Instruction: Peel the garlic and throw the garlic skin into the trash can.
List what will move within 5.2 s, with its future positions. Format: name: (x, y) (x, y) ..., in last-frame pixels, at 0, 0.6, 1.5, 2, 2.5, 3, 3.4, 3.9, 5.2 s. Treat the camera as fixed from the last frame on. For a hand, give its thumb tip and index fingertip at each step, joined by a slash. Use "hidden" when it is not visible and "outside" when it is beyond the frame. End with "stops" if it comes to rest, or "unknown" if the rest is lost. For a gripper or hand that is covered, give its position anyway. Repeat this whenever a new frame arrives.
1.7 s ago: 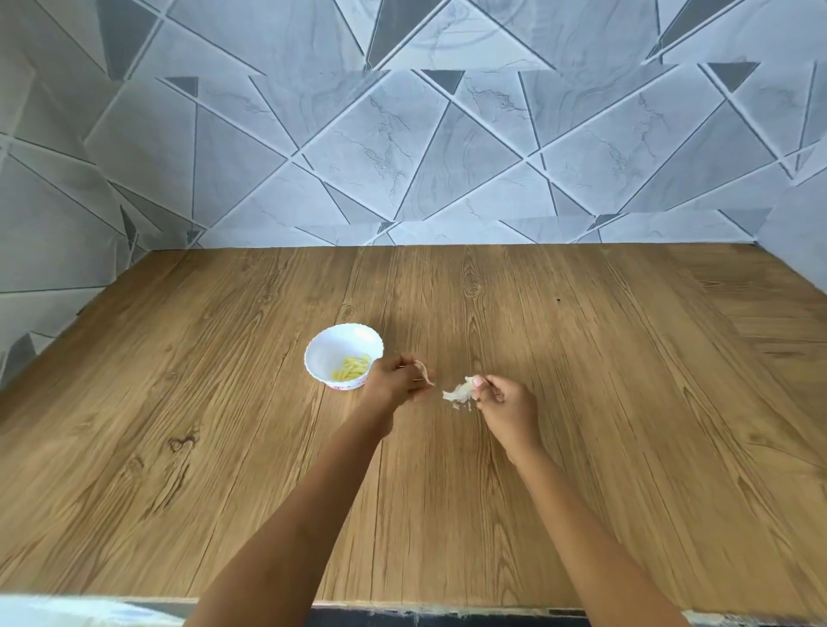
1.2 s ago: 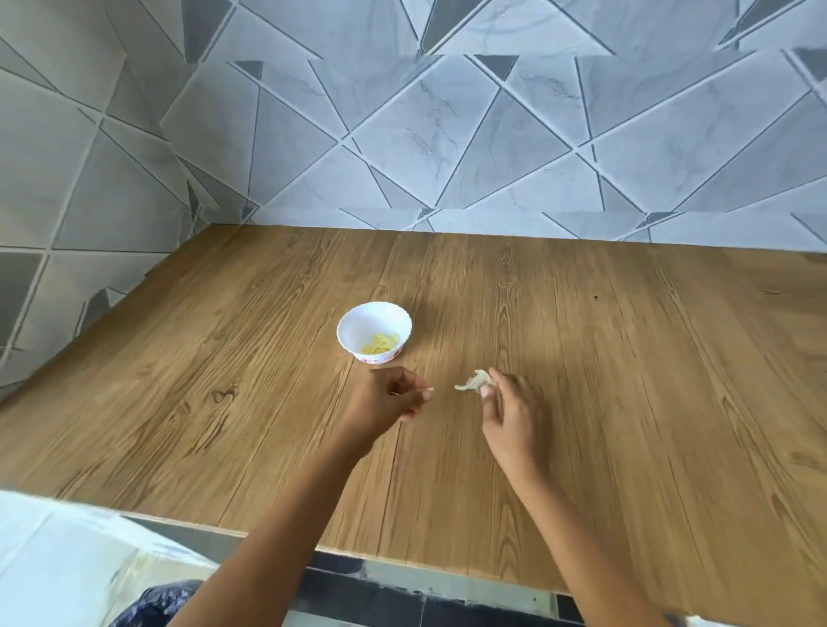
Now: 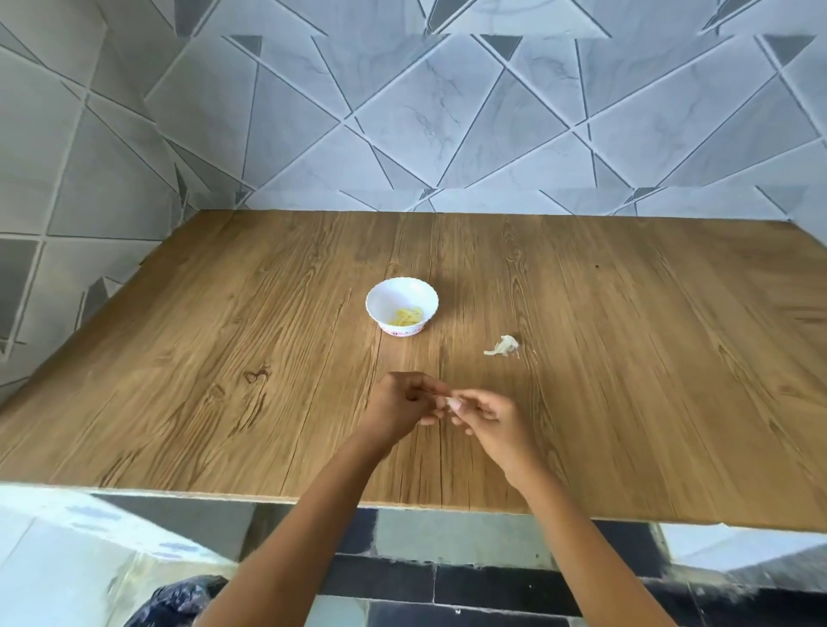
small garlic clove: (447, 402) (441, 401) (438, 395) (445, 399) (440, 392) (436, 393) (436, 384) (439, 385) (410, 380)
bunch of garlic skin flakes: hidden hidden hidden hidden hidden (438, 411) (440, 411) (426, 428) (426, 428)
left hand: (438, 400)/(445, 395) (439, 401)/(439, 406) (434, 393)/(433, 391) (437, 399)/(439, 399) (433, 400)/(433, 391) (429, 397)/(429, 389) (428, 385)/(434, 385) (423, 391)/(426, 390) (409, 383)/(406, 379)
right hand: (450, 404)/(445, 395) (453, 395)/(450, 406) (440, 396)/(442, 395) (451, 391)/(444, 406) (455, 384)/(453, 403) (438, 392)/(436, 392) (443, 389)/(437, 390) (444, 383)/(445, 389) (451, 405)/(440, 389)

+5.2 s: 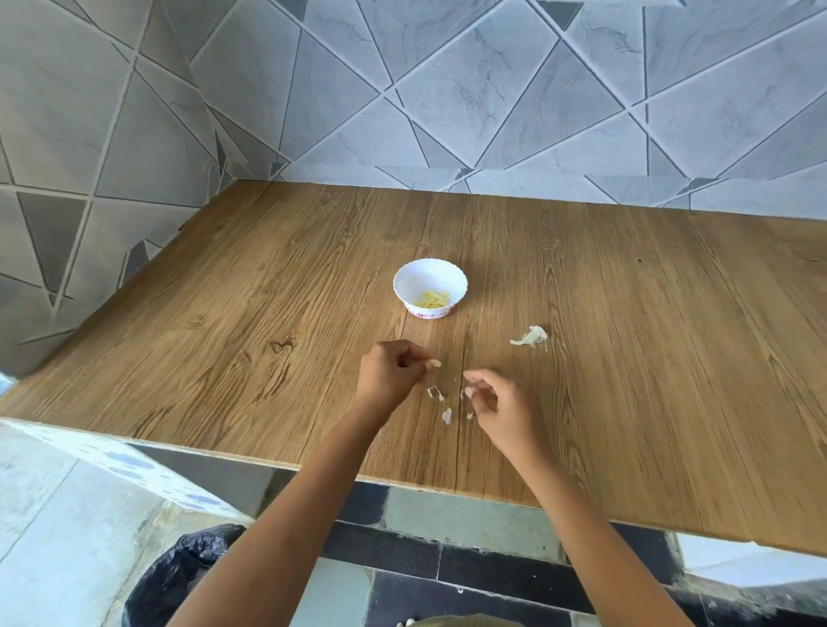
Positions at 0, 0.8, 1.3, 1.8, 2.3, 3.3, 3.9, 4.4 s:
small garlic clove: (433, 363) (412, 356) stops
bunch of garlic skin flakes: (446, 412) hidden hidden (419, 391) (413, 400) (415, 390) (402, 392) (416, 387)
left hand: (431, 367)/(429, 362) (403, 366)/(411, 358) (415, 383)/(423, 379) (416, 378)/(431, 380) (417, 378)/(426, 380) (422, 369)/(433, 370) (411, 366)/(426, 367) (423, 360)/(433, 366)
right hand: (473, 392)/(463, 375) (422, 401)/(417, 376) (455, 421)/(438, 416) (424, 389)/(418, 379) (419, 380)/(418, 380) (431, 375)/(423, 376) (443, 379)/(441, 384) (432, 371)/(435, 371)

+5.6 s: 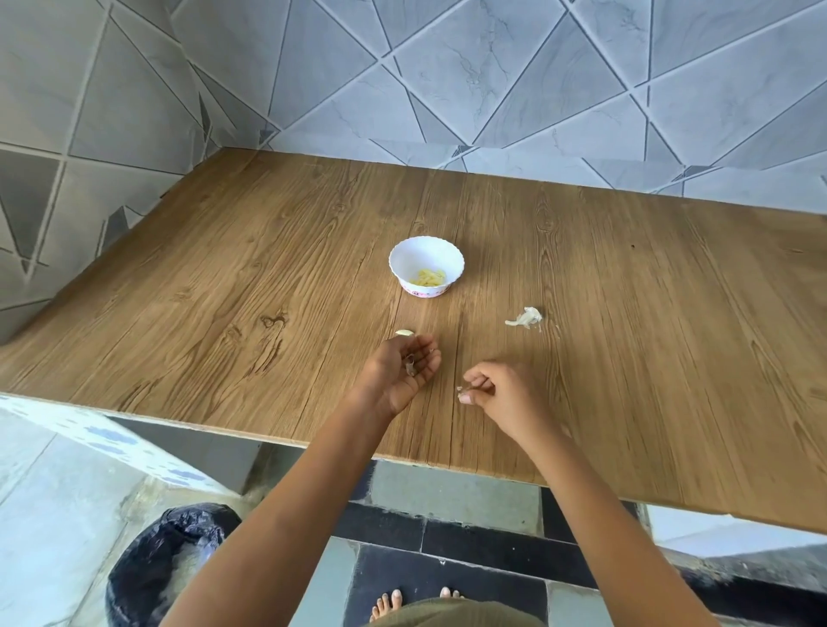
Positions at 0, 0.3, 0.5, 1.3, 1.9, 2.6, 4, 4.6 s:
right hand: (462, 396)/(462, 375) (457, 387)/(457, 391) (469, 368)/(459, 372) (462, 362)/(454, 349) (475, 379)/(472, 383) (461, 383)/(455, 390) (431, 370)/(439, 364) (453, 419)/(452, 383)

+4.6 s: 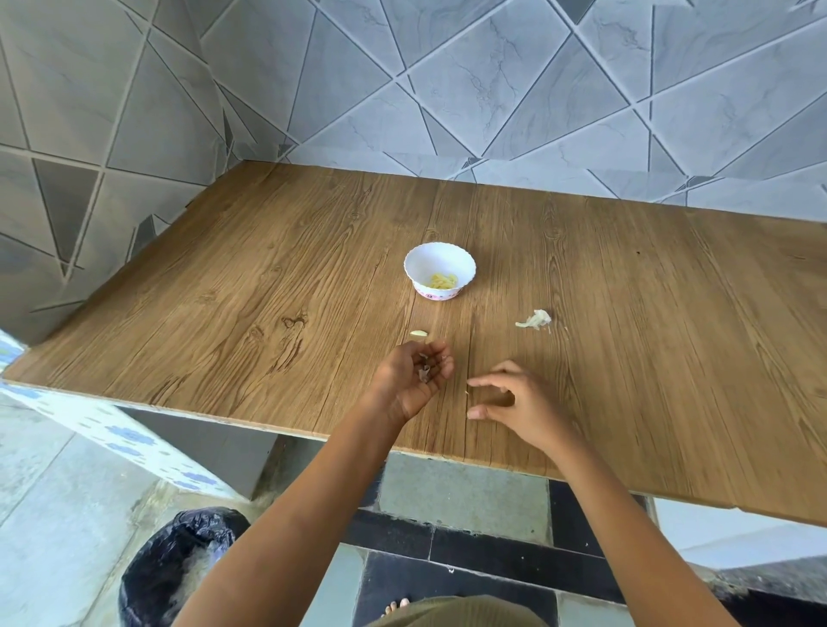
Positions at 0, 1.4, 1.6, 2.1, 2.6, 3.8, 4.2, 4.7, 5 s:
bunch of garlic skin flakes: (425, 370) (425, 369) (410, 380) (124, 549) hidden hidden hidden hidden hidden
left hand: (426, 345)/(449, 348) (426, 351)/(443, 351) (408, 362)/(428, 357) (117, 525)/(126, 510) (56, 592)/(60, 582) (152, 581)/(169, 568) (98, 590)/(97, 580) (153, 443)/(144, 420) (369, 363)/(366, 337)
right hand: (467, 415)/(466, 381) (441, 364)/(438, 349) (448, 367)/(444, 346) (176, 487)/(159, 469) (99, 549)/(90, 544) (154, 593)/(151, 592) (114, 553)/(126, 532) (186, 439)/(206, 395) (429, 376)/(438, 348)

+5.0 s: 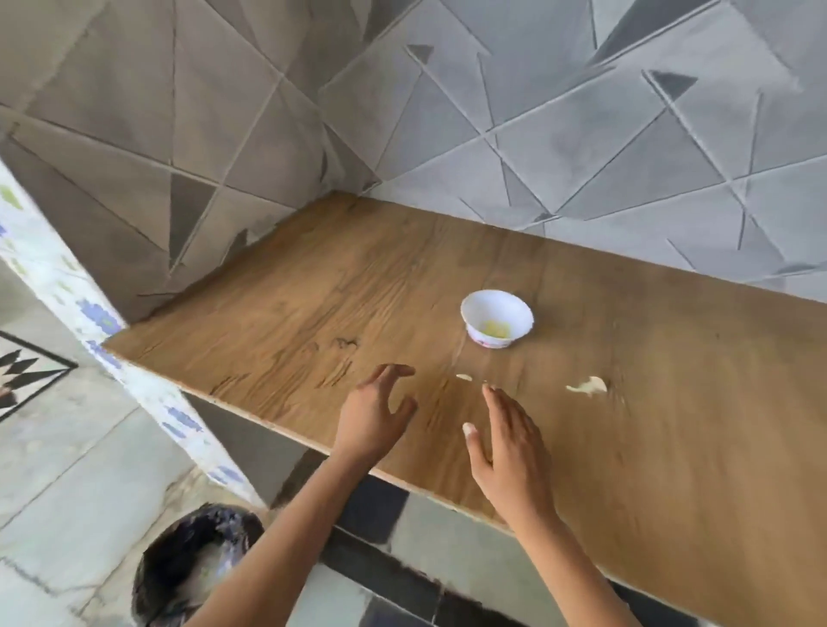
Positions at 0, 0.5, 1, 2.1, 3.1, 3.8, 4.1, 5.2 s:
partial garlic bulb: (592, 385) (592, 385) (592, 385) (617, 386) (606, 389) stops
small garlic clove: hidden hidden hidden hidden (583, 371) (526, 424) (520, 422) hidden
left hand: (413, 397)/(413, 371) (475, 340)/(479, 344) (491, 312)/(497, 321) (610, 384)/(606, 377) (575, 372)/(572, 371) (507, 421)/(518, 417) (496, 413)/(508, 414) (479, 432)/(495, 427)
right hand: (469, 423)/(483, 396) (537, 417)/(544, 386) (561, 405)/(566, 384) (614, 379)/(615, 372) (619, 384)/(615, 371) (527, 417)/(526, 417) (536, 423)/(529, 422) (532, 439)/(536, 421)

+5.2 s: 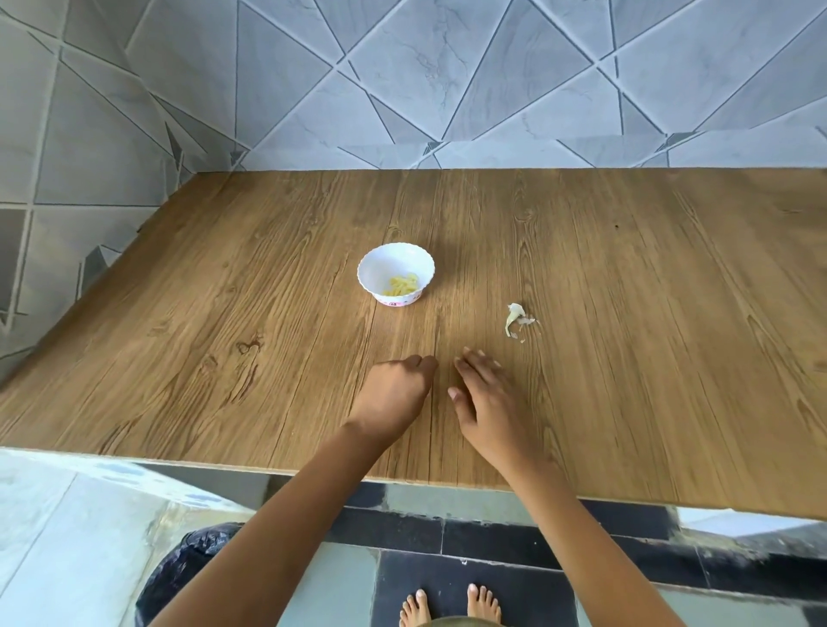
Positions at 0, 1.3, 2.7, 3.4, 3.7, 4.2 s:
left hand: (405, 397)/(415, 390) (418, 368)/(422, 377) (409, 366)/(407, 358) (403, 361)/(410, 355) (417, 366)/(418, 360) (406, 366)/(408, 365)
right hand: (455, 388)/(459, 367) (433, 370)/(430, 376) (420, 363)/(416, 362) (428, 370)/(424, 359) (426, 369)/(426, 356) (443, 367)/(430, 367)

